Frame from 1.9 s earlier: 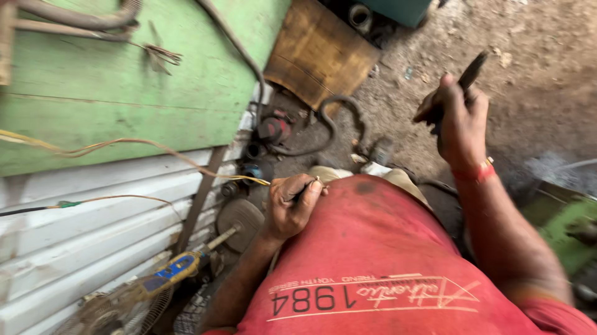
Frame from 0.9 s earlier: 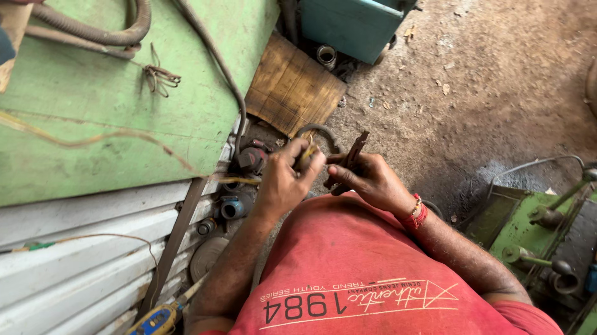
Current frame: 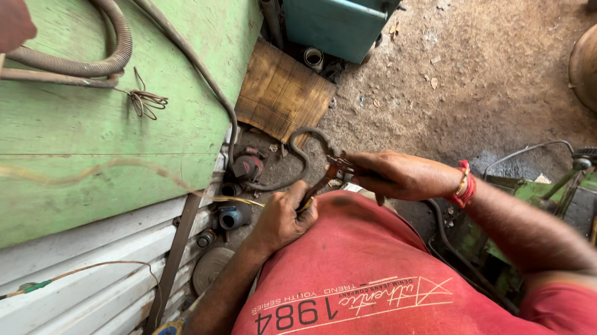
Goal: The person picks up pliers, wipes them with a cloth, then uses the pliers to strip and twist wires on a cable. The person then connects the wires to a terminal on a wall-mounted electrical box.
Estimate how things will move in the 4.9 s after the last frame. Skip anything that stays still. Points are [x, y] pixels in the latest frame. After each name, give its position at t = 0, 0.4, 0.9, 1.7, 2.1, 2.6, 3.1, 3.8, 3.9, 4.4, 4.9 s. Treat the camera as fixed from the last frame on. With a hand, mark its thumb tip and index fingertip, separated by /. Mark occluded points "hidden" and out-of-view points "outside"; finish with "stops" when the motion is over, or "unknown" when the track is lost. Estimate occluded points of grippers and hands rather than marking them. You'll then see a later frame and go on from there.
rusty pliers: [336, 169] [335, 146] [329, 144] [343, 135] [347, 143] [347, 142] [346, 128] [329, 107] [325, 112] [326, 149] [339, 136]
yellow and white wire pair: [162, 173] [164, 185] [178, 179] [172, 166] [173, 161] [168, 141] [169, 149] [176, 167] [168, 166] [160, 154] [162, 150]
left hand: [322, 200]/[310, 196] [304, 168]/[311, 180] [321, 168]/[321, 179] [325, 154]/[325, 163] [321, 159]/[320, 173] [316, 159]/[318, 173] [311, 143]/[314, 160] [316, 132]/[319, 141] [309, 135]/[314, 147] [293, 135]/[295, 122] [311, 143]/[311, 140]
right hand: [353, 182]/[333, 167] [346, 156]/[336, 166] [340, 151]/[340, 168] [351, 140]/[349, 153] [359, 147]/[360, 157] [368, 150]/[369, 162] [374, 132]/[378, 155] [337, 116]/[334, 125] [339, 120]/[332, 130] [346, 159]/[329, 146] [343, 161]/[327, 130]

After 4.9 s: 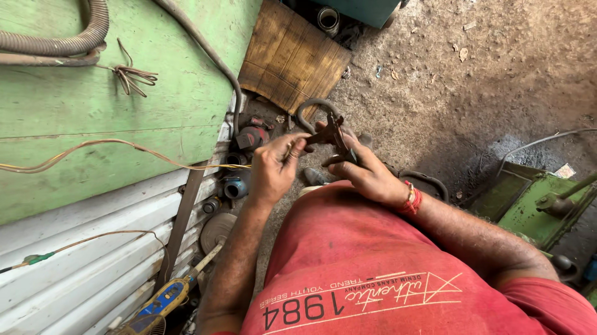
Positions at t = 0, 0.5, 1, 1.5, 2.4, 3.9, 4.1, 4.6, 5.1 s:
rusty pliers: [334, 138] [354, 134] [331, 151] [326, 152] [329, 150] [335, 163] [336, 164] [333, 164] [329, 161]
yellow and white wire pair: [140, 148] [128, 164] [137, 156] [142, 156] [145, 171] [154, 149] [154, 147] [154, 151] [158, 155]
left hand: [303, 143]/[304, 139] [268, 139]/[277, 133] [297, 146]/[301, 144] [301, 152]/[308, 153] [300, 151]/[302, 150] [312, 161]/[313, 155] [314, 162]/[315, 158] [314, 164]/[314, 164] [310, 163]/[315, 167]
right hand: [336, 166]/[322, 129] [358, 156]/[330, 134] [342, 175]/[321, 139] [341, 175]/[322, 139] [345, 173]/[326, 138] [340, 173]/[336, 150] [333, 171]/[338, 154] [327, 171]/[342, 169] [330, 171]/[339, 165]

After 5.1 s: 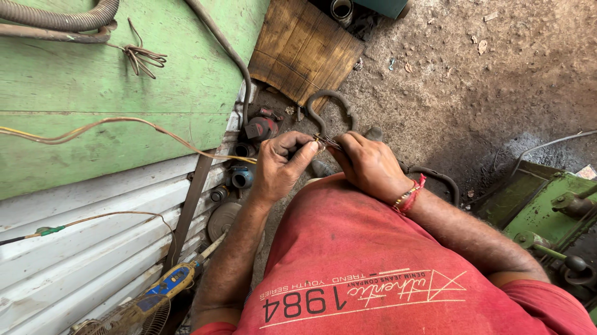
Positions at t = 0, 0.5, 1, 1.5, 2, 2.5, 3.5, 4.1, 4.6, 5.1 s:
rusty pliers: [333, 144] [447, 95] [350, 140] [348, 152] [342, 145] [342, 140] [330, 154] [331, 157] [332, 163] [331, 168]
yellow and white wire pair: [160, 128] [72, 167] [166, 153] [158, 168] [152, 160] [145, 163] [158, 151] [159, 158] [163, 157] [166, 155]
left hand: [313, 144]/[317, 148] [279, 160]/[285, 157] [336, 170]/[329, 153] [321, 182]/[317, 176] [314, 169]/[311, 163] [291, 157]/[298, 151] [311, 154]/[311, 150] [314, 157]/[314, 155] [314, 164]/[316, 169] [314, 171]/[316, 173]
right hand: [334, 154]/[343, 149] [441, 99]/[431, 98] [341, 158]/[333, 147] [368, 175]/[355, 164] [345, 161]/[321, 147] [335, 159]/[320, 143] [335, 165]/[331, 144] [343, 168]/[335, 147] [343, 170]/[337, 152] [332, 177]/[337, 161]

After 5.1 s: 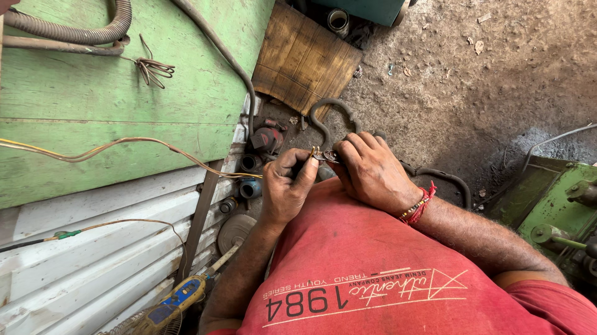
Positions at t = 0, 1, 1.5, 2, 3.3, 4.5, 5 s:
rusty pliers: [331, 157] [346, 174] [351, 194] [341, 185] [353, 184] [335, 172] [327, 167]
yellow and white wire pair: [174, 149] [182, 147] [166, 170] [162, 177] [165, 182] [158, 125] [157, 119]
left hand: [315, 160]/[317, 163] [325, 182]/[330, 186] [329, 201]/[328, 215] [316, 183]/[311, 201] [318, 186]/[319, 195] [316, 167]/[310, 164] [315, 165]/[309, 161]
right hand: [333, 166]/[337, 150] [346, 186]/[348, 170] [350, 210]/[351, 201] [341, 206]/[333, 194] [353, 191]/[345, 171] [334, 187]/[324, 161] [324, 178]/[318, 158]

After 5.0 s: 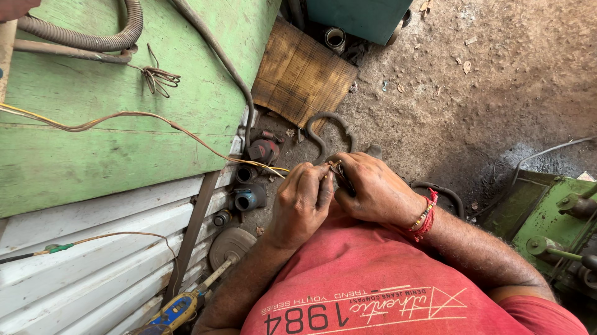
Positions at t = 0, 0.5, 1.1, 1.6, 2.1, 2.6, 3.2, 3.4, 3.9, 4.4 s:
rusty pliers: [341, 177] [339, 171] [341, 173] [355, 200] [354, 192] [349, 193] [350, 196] [348, 195] [345, 191] [343, 190]
yellow and white wire pair: [175, 126] [174, 125] [182, 144] [191, 169] [180, 169] [175, 179] [186, 152] [177, 153] [167, 151] [168, 149]
left hand: [331, 174]/[326, 170] [329, 170]/[322, 166] [319, 163]/[317, 169] [338, 204]/[342, 207] [321, 195]/[325, 208] [326, 192]/[318, 213] [332, 200]/[335, 206] [332, 203]/[330, 200] [330, 200]/[324, 189] [333, 200]/[325, 188]
right hand: [339, 188]/[332, 168] [336, 182]/[337, 165] [342, 191]/[330, 151] [354, 206]/[364, 191] [357, 204]/[348, 171] [355, 195]/[345, 166] [349, 209]/[335, 177] stops

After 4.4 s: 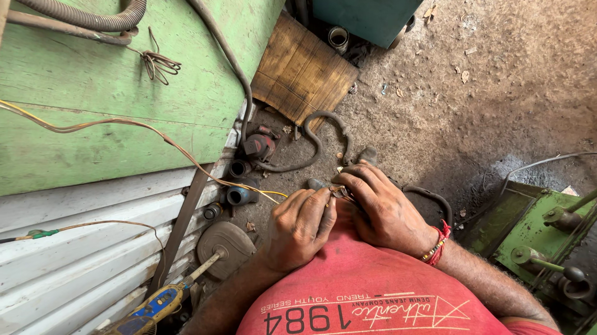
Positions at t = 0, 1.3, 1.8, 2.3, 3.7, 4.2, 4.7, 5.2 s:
rusty pliers: [343, 193] [346, 205] [335, 189] [337, 196] [324, 179] [322, 179] [322, 175] [322, 159]
yellow and white wire pair: [168, 140] [150, 164] [156, 132] [162, 142] [168, 171] [166, 168] [173, 154] [174, 138]
left hand: [333, 202]/[327, 190] [320, 212]/[325, 218] [314, 186]/[300, 198] [312, 194]/[305, 215] [299, 175]/[288, 201] [298, 171]/[288, 197] [299, 167]/[300, 189] [296, 155]/[303, 171]
right hand: [348, 211]/[338, 175] [357, 227]/[346, 202] [337, 202]/[325, 179] [339, 210]/[324, 196] [327, 197]/[317, 153] [326, 198]/[314, 151] [334, 182]/[317, 155] [334, 177]/[325, 151]

